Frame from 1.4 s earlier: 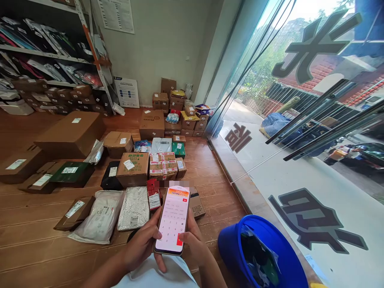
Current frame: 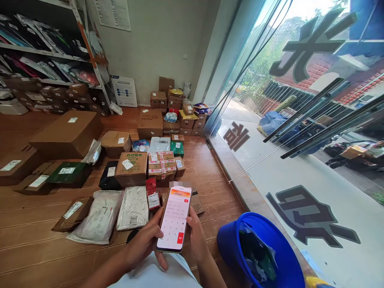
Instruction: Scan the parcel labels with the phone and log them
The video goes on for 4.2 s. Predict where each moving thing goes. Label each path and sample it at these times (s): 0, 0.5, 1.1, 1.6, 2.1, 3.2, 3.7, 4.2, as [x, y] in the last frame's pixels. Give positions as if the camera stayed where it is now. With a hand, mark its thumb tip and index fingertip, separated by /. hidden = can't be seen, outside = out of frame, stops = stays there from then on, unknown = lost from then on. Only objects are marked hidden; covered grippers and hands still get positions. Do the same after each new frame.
smartphone: [174, 218] [173, 220] [174, 218] [174, 218] [174, 218] [176, 216] [173, 212] [149, 202]
left hand: [163, 234]/[168, 203] [163, 234]/[166, 202] [172, 228]/[167, 202] [170, 220]/[165, 202] [167, 226]/[164, 203] [167, 221]/[171, 201] [163, 219]/[166, 198] [135, 208]/[148, 187]
right hand: [185, 215]/[178, 204] [181, 224]/[178, 206] [177, 226]/[177, 205] [177, 229]/[178, 204] [178, 226]/[177, 203] [180, 220]/[179, 201] [167, 216]/[174, 199] [148, 204]/[154, 190]

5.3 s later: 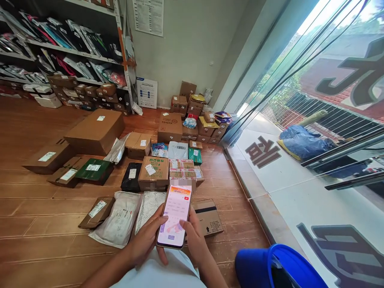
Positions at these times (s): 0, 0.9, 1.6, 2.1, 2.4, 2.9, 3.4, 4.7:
smartphone: [175, 215] [171, 216] [169, 218] [169, 219] [168, 219] [172, 226] [174, 228] [180, 237]
left hand: [169, 217]/[168, 199] [162, 218]/[165, 198] [160, 221]/[166, 200] [159, 222]/[167, 201] [159, 224]/[167, 203] [163, 236]/[169, 211] [164, 235]/[171, 212] [166, 262]/[162, 262]
right hand: [179, 218]/[178, 203] [187, 204]/[178, 203] [171, 210]/[171, 207] [178, 207]/[172, 206] [178, 206]/[174, 205] [179, 199]/[185, 195] [182, 208]/[182, 203] [189, 231]/[182, 231]

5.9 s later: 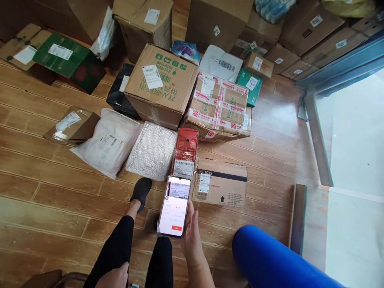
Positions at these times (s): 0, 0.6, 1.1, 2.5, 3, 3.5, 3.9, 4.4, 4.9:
smartphone: [175, 206] [177, 205] [180, 204] [188, 205] [198, 224] [214, 266] [171, 251] [142, 211] [137, 187]
right hand: [197, 209]/[184, 193] [202, 208]/[186, 192] [205, 206]/[188, 191] [187, 223]/[194, 193] [198, 243]/[204, 210] outside/[219, 241] [176, 281]/[181, 234] [145, 213]/[147, 202] [144, 185]/[142, 182]

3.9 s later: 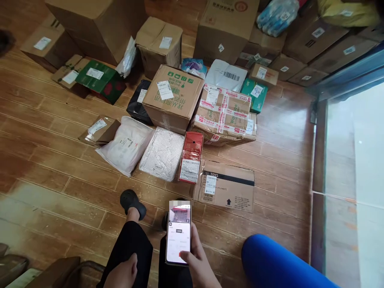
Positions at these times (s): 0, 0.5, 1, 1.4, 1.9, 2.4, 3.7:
smartphone: [179, 232] [154, 202] [150, 183] [149, 182] [148, 183] [148, 183] [108, 197]
left hand: [133, 263]/[135, 269] [140, 223]/[141, 221] [136, 202]/[139, 194] [138, 202]/[140, 196] [140, 202]/[140, 199] [140, 203]/[140, 202] [123, 204]/[125, 201]
right hand: [182, 254]/[187, 220] [156, 203]/[158, 195] [156, 181]/[154, 179] [156, 180]/[152, 179] [142, 192]/[151, 179] [142, 191]/[151, 179] [107, 205]/[119, 190]

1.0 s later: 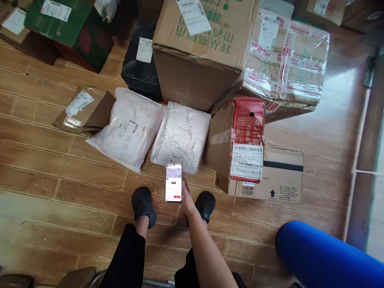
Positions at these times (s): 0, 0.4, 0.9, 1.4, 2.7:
smartphone: [173, 183] [174, 182] [172, 184] [172, 183] [118, 236]
left hand: [153, 205]/[155, 194] [156, 205]/[157, 197] [159, 206]/[157, 201] [160, 207]/[159, 205] [142, 223]/[143, 216]
right hand: [183, 180]/[177, 176] [184, 179]/[176, 177] [167, 199]/[175, 177] [167, 198]/[174, 177] [120, 262]/[137, 213]

